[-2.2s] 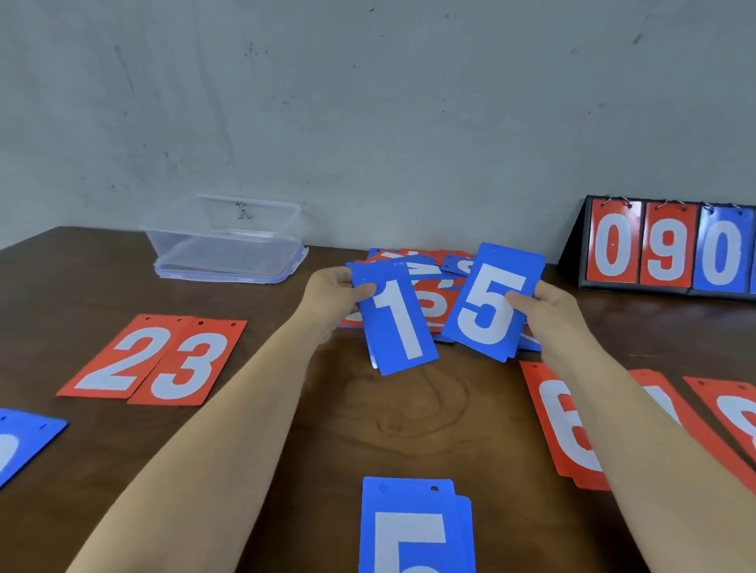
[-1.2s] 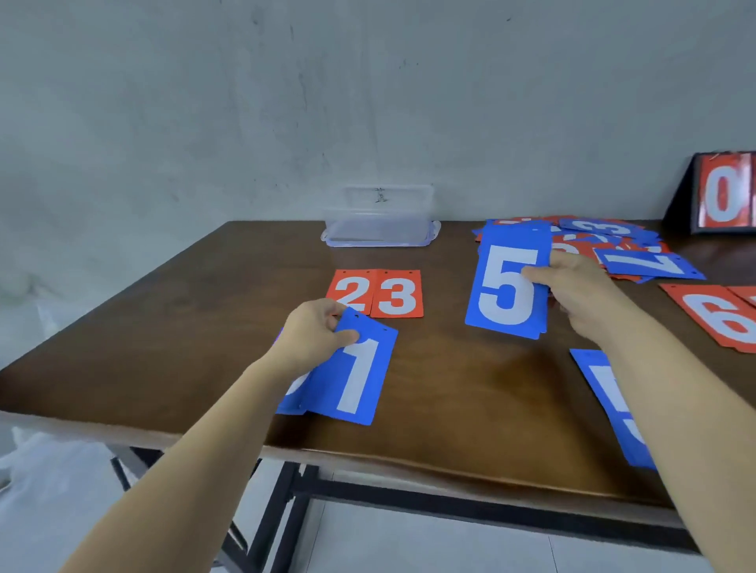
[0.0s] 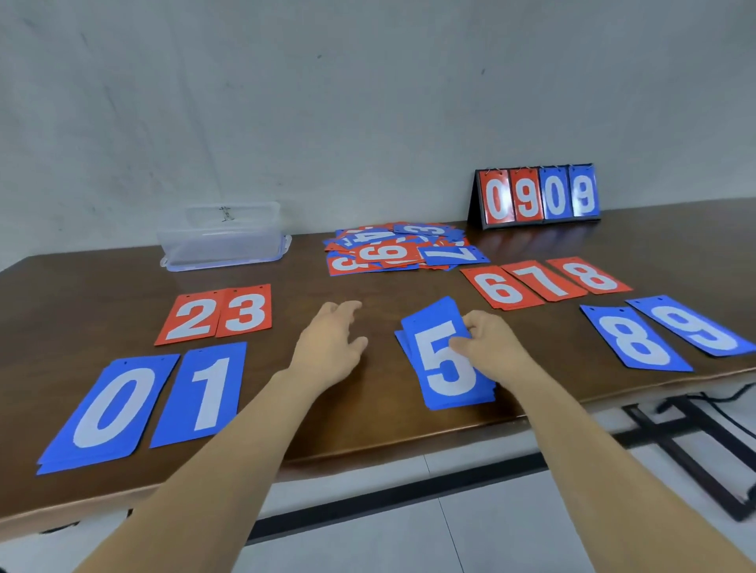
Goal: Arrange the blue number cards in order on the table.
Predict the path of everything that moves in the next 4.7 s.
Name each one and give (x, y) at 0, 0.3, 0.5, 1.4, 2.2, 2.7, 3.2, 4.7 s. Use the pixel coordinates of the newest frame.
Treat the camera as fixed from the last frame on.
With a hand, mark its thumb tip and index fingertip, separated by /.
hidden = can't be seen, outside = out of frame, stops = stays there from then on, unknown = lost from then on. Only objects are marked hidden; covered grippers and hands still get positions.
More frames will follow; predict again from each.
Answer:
blue number 7 card: (451, 254) (451, 254) (451, 254) (447, 259) (427, 225) (444, 225) (471, 225) (467, 223)
blue number 3 card: (419, 230) (419, 230) (419, 230) (419, 230) (419, 230) (419, 230) (428, 225) (428, 248)
left hand: (364, 334)/(358, 294) (371, 330)/(367, 293) (380, 322)/(379, 287) (395, 260)/(388, 258) (401, 227)/(406, 227) (373, 241)/(374, 247) (406, 226)/(404, 219) (427, 246)/(396, 237)
right hand: (448, 337)/(453, 334) (448, 341)/(463, 320) (451, 329)/(458, 310) (447, 262)/(460, 244) (442, 208)/(440, 191) (452, 221)/(450, 220) (477, 220)/(477, 220) (473, 218)/(474, 215)

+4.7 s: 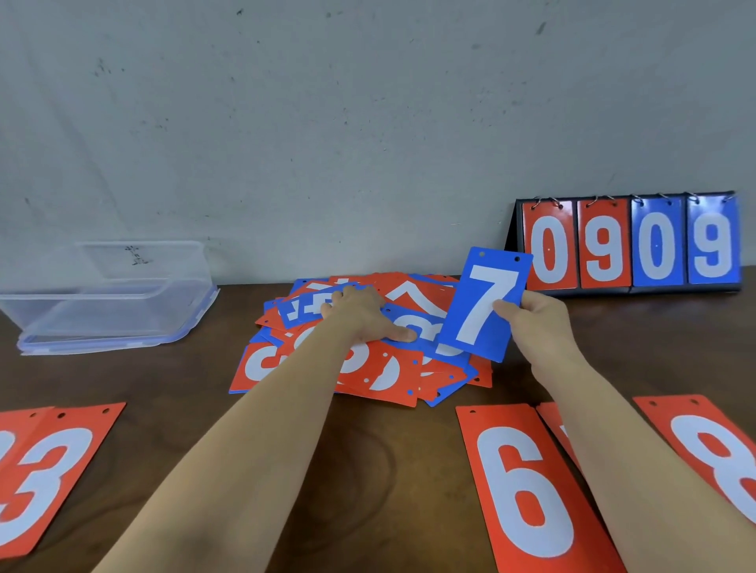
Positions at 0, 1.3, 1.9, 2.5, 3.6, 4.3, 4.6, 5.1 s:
blue number 7 card: (486, 304) (366, 317) (326, 432) (389, 517) outside outside outside outside
blue number 3 card: (419, 332) (125, 444) outside outside outside stops
left hand: (416, 331)/(376, 303) (121, 405)/(138, 406) outside outside outside outside outside outside
right hand: (497, 297)/(500, 291) (371, 327)/(369, 317) (300, 479)/(310, 452) outside/(385, 563) outside outside outside outside

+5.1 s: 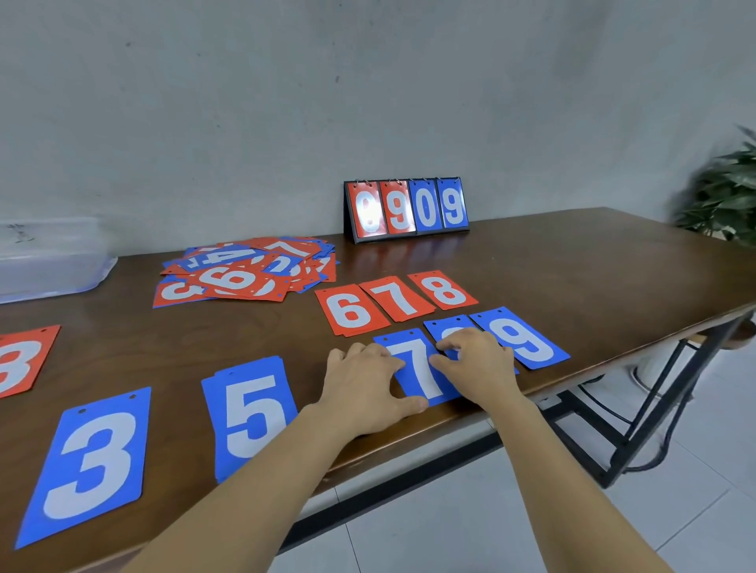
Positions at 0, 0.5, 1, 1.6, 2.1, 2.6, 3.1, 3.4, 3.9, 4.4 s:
blue number 7 card: (416, 367) (407, 347) stops
red number 9 card: (229, 279) (229, 279) (229, 279) (242, 278) (260, 252) (237, 265) (172, 286) (173, 281) (204, 266) (182, 256)
red number 9 card: hidden hidden hidden (258, 283) (258, 283) (258, 283) (255, 286) (259, 269) (241, 249) (199, 252)
blue number 9 card: hidden hidden hidden hidden hidden hidden (245, 273) (222, 274) (255, 292) (227, 293)
left hand: (426, 394)/(405, 355) (344, 321)/(324, 297) (200, 299)/(184, 281) (180, 295)/(166, 278) (205, 276)/(189, 260) (221, 258)/(221, 265) (154, 276)/(152, 282) (155, 270)/(155, 277) (189, 263)/(195, 273) (179, 251)/(180, 258)
right hand: (430, 351)/(437, 344) (364, 295)/(366, 289) (260, 273)/(280, 265) (255, 287)/(275, 259) (294, 247)/(294, 249) (263, 223)/(261, 226) (260, 295)/(279, 273) (282, 272)/(276, 257) (256, 235)/(258, 232) (226, 247)/(228, 240)

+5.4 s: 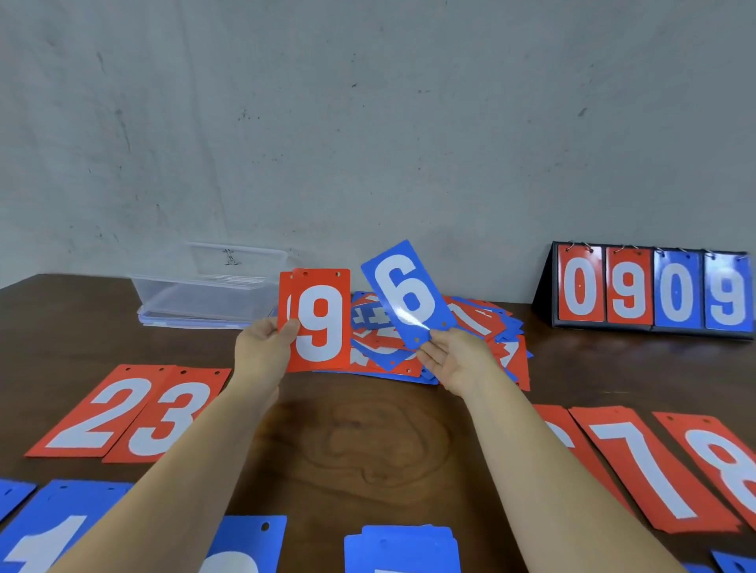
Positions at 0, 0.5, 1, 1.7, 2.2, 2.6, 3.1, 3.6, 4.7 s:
red number 9 card: (302, 321) (318, 323) (387, 346) (469, 353) (538, 380) (584, 397) (650, 420) (654, 416) outside
red number 9 card: (320, 320) (335, 325) (403, 349) (485, 362) (569, 394) (618, 412) (687, 438) outside outside
blue number 9 card: (408, 294) (416, 356) (439, 373) (592, 394) outside outside outside outside outside
left hand: (295, 313)/(296, 319) (311, 317)/(314, 322) (381, 344)/(385, 346) (469, 355)/(453, 349) (565, 395)/(530, 386) unknown
right hand: (425, 332)/(428, 326) (436, 306)/(432, 299) (437, 304)/(443, 298) (633, 406)/(626, 398) outside outside outside outside outside

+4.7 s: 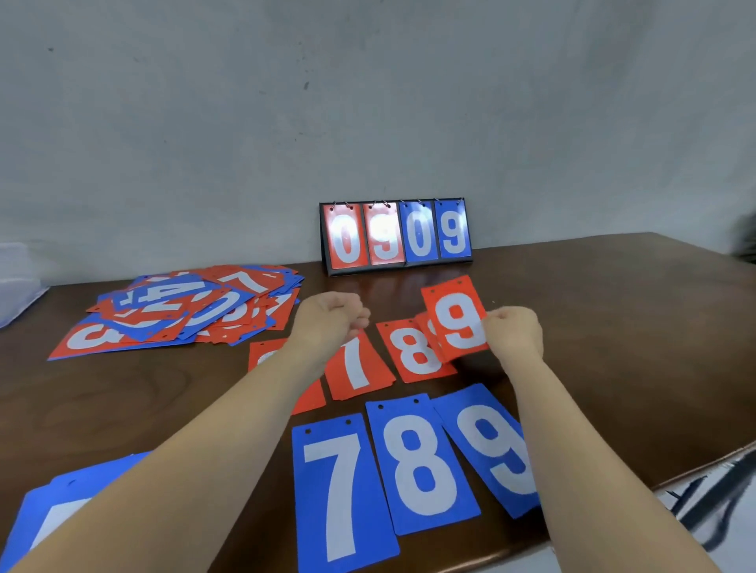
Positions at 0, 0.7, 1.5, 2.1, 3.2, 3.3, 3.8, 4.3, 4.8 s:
red number 9 card: (452, 323) (466, 339) (482, 337) stops
red number 9 card: (457, 318) (466, 339) (482, 337) stops
red number 7 cards: (242, 280) (242, 280) (242, 280) (249, 285) (261, 261) (209, 278) (139, 303) (126, 306) (82, 318)
red number 4 card: hidden hidden (274, 302) (274, 302) (274, 302) (272, 299) (264, 286) (250, 249) (178, 298)
left hand: (355, 300)/(359, 298) (338, 318)/(331, 307) (145, 310)/(142, 299) (204, 327)/(210, 312) (190, 288)/(185, 283) (192, 281)/(192, 276) (126, 304)/(125, 295) (111, 305)/(109, 298) (58, 322)/(62, 311)
right hand: (492, 321)/(480, 316) (492, 323)/(497, 313) (276, 289)/(286, 277) (244, 303)/(259, 306) (264, 253)/(271, 256) (225, 270)/(225, 269) (264, 299)/(305, 282) (276, 262)/(278, 264) (216, 298)/(223, 297)

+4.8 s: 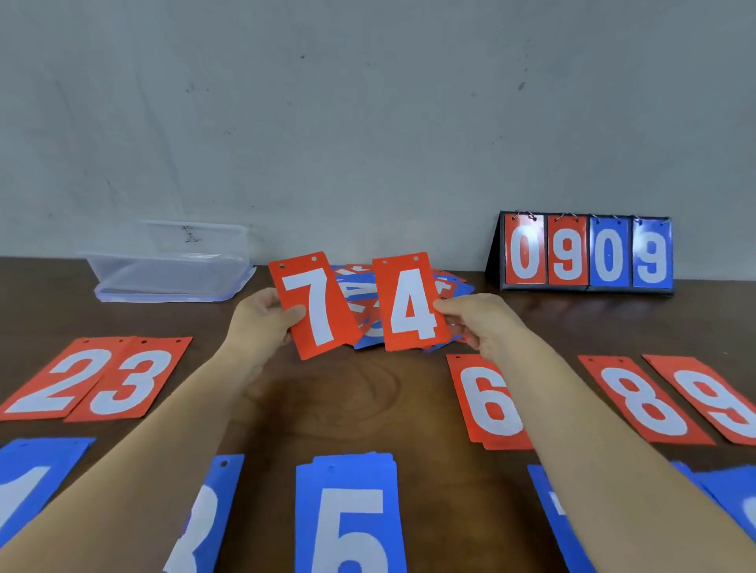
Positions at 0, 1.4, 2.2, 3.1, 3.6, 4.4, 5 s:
red number 7 cards: (313, 305) (297, 346) (281, 355) (467, 385) (585, 381) (563, 402) (579, 389)
red number 4 card: (411, 301) (387, 389) (340, 402) (333, 396) stops
left hand: (301, 307)/(301, 296) (283, 337)/(280, 322) (269, 344)/(267, 332) (449, 372)/(444, 369) (506, 377)/(499, 353) (509, 386)/(499, 349) (371, 336)/(366, 310)
right hand: (434, 304)/(438, 304) (419, 383)/(442, 378) (369, 385)/(396, 383) (501, 388)/(501, 394) (614, 376)/(621, 385) (573, 366)/(574, 358) (463, 318)/(468, 309)

